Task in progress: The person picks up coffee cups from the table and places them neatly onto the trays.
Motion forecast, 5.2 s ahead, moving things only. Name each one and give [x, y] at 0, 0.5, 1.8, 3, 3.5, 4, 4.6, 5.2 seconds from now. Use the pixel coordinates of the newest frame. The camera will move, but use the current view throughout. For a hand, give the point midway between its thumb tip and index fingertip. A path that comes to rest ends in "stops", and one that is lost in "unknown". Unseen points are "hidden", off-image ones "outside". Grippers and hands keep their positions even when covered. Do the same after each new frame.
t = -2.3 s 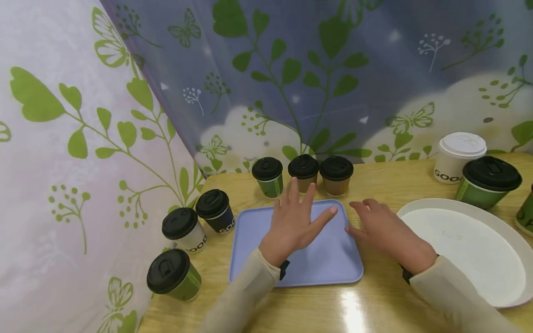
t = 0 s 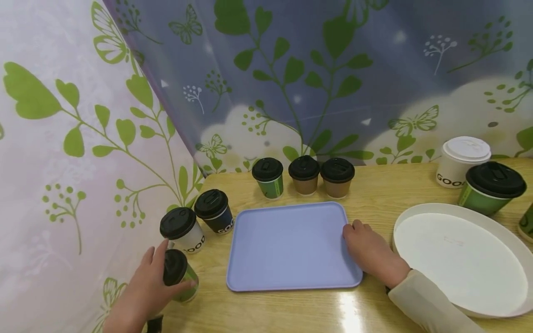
green paper coffee cup with black lid: [177, 275] [179, 276] [212, 270] [250, 239] [257, 231] [258, 225] [259, 227] [263, 222]
left hand: [186, 254] [187, 256] [213, 253] [250, 228] [256, 220] [258, 215] [259, 217] [262, 214]

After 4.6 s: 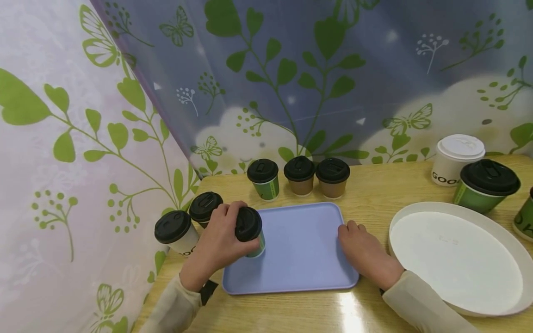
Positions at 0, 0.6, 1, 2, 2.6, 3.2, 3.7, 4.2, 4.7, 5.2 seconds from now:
green paper coffee cup with black lid: [249, 231] [253, 227] [254, 226] [247, 232] [256, 229] [249, 231] [248, 229] [247, 224] [248, 219] [246, 215]
left hand: [254, 219] [257, 216] [259, 215] [251, 220] [260, 217] [254, 219] [252, 218] [252, 213] [253, 209] [251, 205]

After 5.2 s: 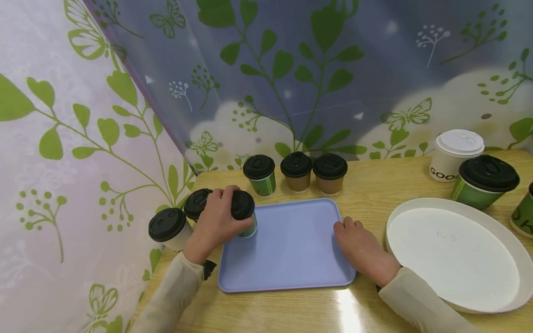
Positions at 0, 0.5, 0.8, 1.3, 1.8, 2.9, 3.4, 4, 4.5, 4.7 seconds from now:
left hand: [247, 202] [245, 203] [246, 204] [246, 205] [247, 205] [244, 199] [242, 196] [243, 196] [234, 196] [219, 198]

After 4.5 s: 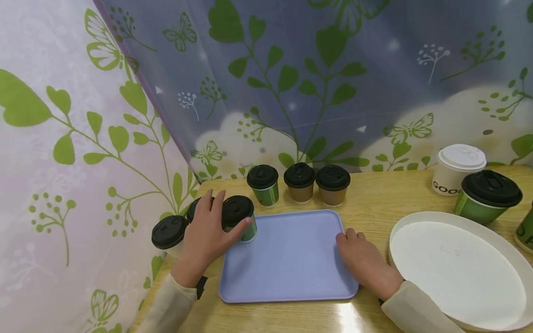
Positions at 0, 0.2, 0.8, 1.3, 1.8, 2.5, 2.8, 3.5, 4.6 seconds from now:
left hand: [238, 203] [223, 205] [178, 218] [176, 227] stops

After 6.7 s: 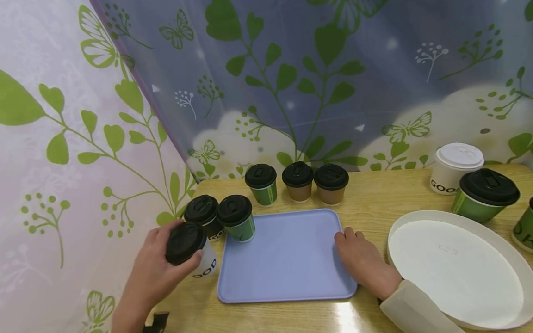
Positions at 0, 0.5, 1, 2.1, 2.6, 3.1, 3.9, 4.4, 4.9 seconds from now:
white GOOD coffee cup with black lid: [192, 251] [203, 249] [211, 253] [223, 249] [227, 246] [229, 250] [223, 252] [227, 251] [230, 253]
left hand: [197, 232] [210, 231] [217, 238] [229, 233] [234, 231] [236, 233] [229, 235] [233, 235] [237, 237]

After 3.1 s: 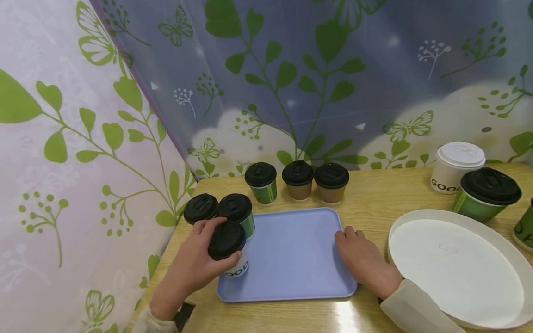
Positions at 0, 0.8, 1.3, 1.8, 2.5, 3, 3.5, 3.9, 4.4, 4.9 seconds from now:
white GOOD coffee cup with black lid: [229, 249] [223, 251] [227, 250] [230, 252] [231, 258] [231, 261] stops
left hand: [236, 232] [229, 234] [233, 234] [236, 236] [237, 242] [238, 246] [237, 247] [226, 232] [206, 206] [209, 202]

